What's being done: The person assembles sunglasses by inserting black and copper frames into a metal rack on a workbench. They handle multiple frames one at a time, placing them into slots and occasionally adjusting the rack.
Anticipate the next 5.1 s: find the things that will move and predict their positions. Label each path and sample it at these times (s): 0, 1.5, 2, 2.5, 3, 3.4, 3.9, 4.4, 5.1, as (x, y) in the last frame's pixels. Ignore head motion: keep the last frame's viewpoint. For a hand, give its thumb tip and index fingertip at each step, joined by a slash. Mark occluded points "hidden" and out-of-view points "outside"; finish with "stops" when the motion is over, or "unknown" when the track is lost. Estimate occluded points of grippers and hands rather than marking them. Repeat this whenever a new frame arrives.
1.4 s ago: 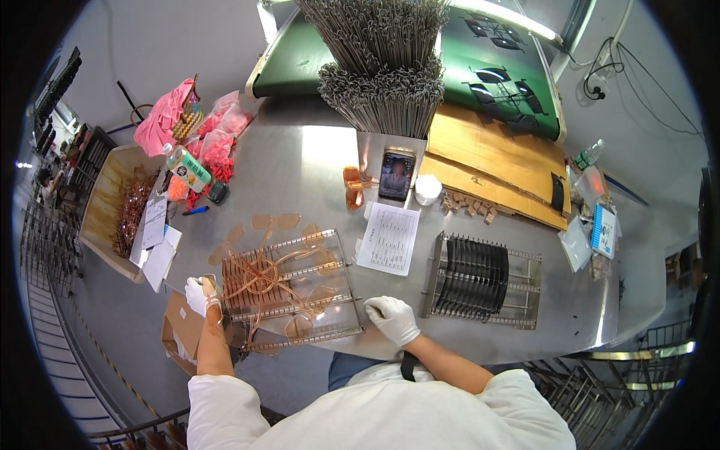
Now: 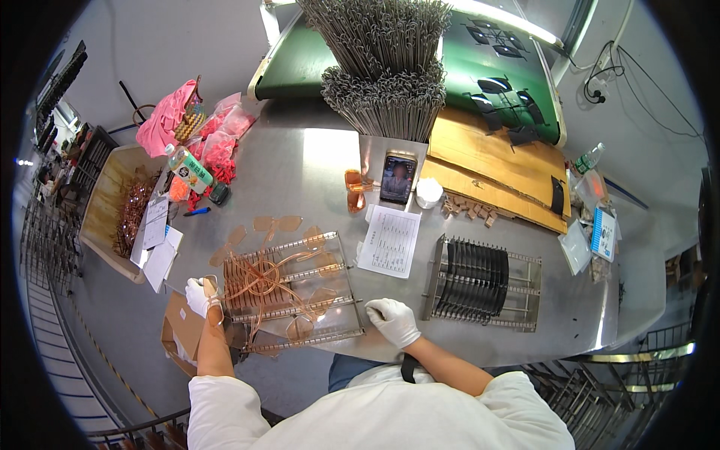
black four-lens sprue: (507, 109) (507, 109) (507, 109) (507, 109) (507, 109) (507, 109) (507, 109) (507, 109) (519, 142)

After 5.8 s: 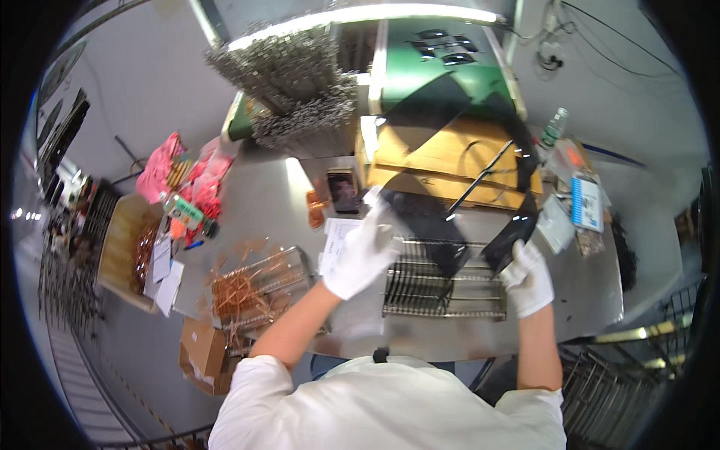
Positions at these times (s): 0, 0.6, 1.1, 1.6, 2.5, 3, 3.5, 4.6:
black four-lens sprue: (484, 171) (399, 227) (341, 240) (345, 246) (337, 263) (366, 272) (385, 328) (388, 304)
black shield lens: hidden (480, 265) (462, 263) (463, 268) (456, 277) (456, 277) hidden hidden
black shield lens: hidden hidden hidden hidden (488, 252) (461, 267) stops
black shield lens: hidden hidden hidden hidden hidden hidden (450, 291) (471, 265)
left hand: (397, 250)/(380, 199) (442, 260)/(436, 191) (341, 269)/(336, 176) (340, 274)/(342, 180) (288, 264)/(371, 221) (338, 264)/(396, 230) (375, 300)/(420, 314) (379, 248)/(418, 308)
right hand: (516, 238)/(522, 246) (474, 281)/(471, 246) (458, 269)/(452, 269) (464, 265)/(455, 278) (485, 267)/(476, 270) (455, 282)/(472, 258) (451, 303)/(445, 258) (460, 268)/(484, 244)

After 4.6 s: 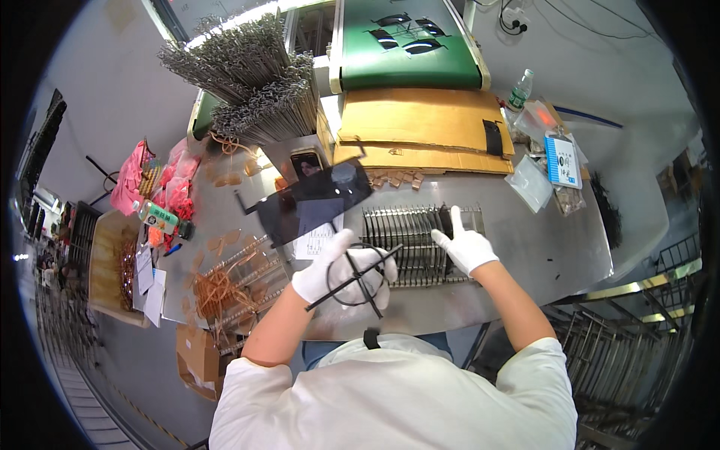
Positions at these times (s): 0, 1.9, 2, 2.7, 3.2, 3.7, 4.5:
amber lens sprue: (219, 290) (219, 290) (219, 290) (199, 212) (238, 167) (188, 201) (202, 267)
amber lens sprue: (231, 146) (231, 146) (231, 146) (231, 146) (231, 172) (187, 193) (195, 262)
left hand: (344, 219)/(395, 279) (142, 319)/(145, 309) (142, 320)/(145, 311) (205, 306)/(204, 305) (206, 310)/(206, 309) (200, 301)/(199, 300) (190, 255)/(193, 225)
right hand: (436, 235)/(459, 208) (359, 216)/(350, 194) (338, 227)/(322, 209) (213, 207)/(207, 206) (248, 166)/(247, 161) (210, 208)/(207, 203) (230, 283)/(220, 268)

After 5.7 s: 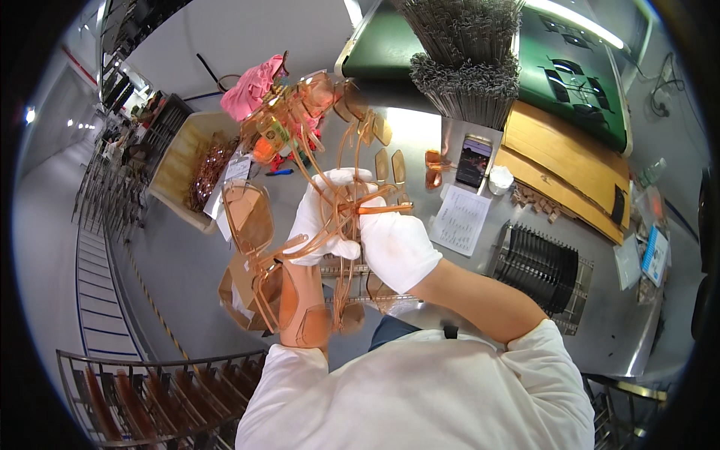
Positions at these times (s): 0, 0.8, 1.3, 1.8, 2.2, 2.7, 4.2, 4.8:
amber lens sprue: (343, 207) (313, 162) (306, 195) (319, 276) (227, 220) (275, 213) hidden hidden
amber lens sprue: (345, 202) (316, 160) (307, 191) (321, 273) (228, 217) (276, 210) hidden hidden
stack of amber lenses: hidden (325, 258) (456, 187) (436, 235) (397, 268) (352, 262) (382, 256) (380, 271)
left hand: (360, 259)/(346, 169) (338, 173)/(313, 134) (310, 215)/(313, 171) (314, 293)/(336, 262) (197, 257)/(225, 171) (247, 184)/(279, 178) (391, 248)/(399, 246) (377, 285)/(400, 271)
right hand: (368, 229)/(367, 220) (336, 259)/(317, 230) (464, 132)/(420, 145) (418, 275)/(397, 256) (388, 233)/(343, 244) (356, 240)/(350, 238) (406, 299)/(405, 234) (384, 313)/(362, 277)

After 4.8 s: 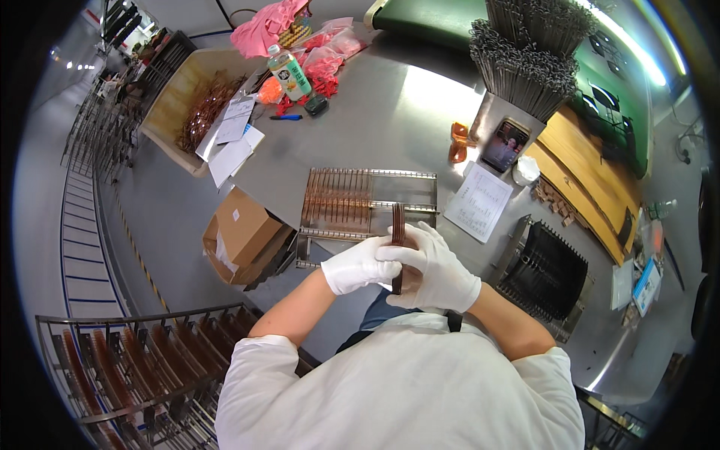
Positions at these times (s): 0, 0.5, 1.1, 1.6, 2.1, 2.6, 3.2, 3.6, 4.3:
black four-lens sprue: (604, 112) (604, 112) (604, 112) (604, 112) (604, 112) (604, 112) (630, 156) hidden hidden
stack of amber lenses: (398, 247) (392, 191) (392, 201) (397, 204) (392, 202) (385, 199) stops
left hand: (402, 268)/(419, 250) (391, 275)/(401, 258) (382, 270)/(392, 255) (384, 255)/(390, 234) (405, 216)/(412, 176) (449, 242)/(462, 206) (451, 262)/(458, 243) (484, 252)/(490, 238) (582, 218)/(590, 205)
right hand: (395, 294)/(380, 253) (388, 212)/(386, 187) (392, 231)/(388, 193) (405, 234)/(402, 181) (493, 262)/(495, 231) (591, 198)/(600, 175) (594, 202)/(606, 184) (622, 286)/(649, 265) (622, 320)/(656, 307)

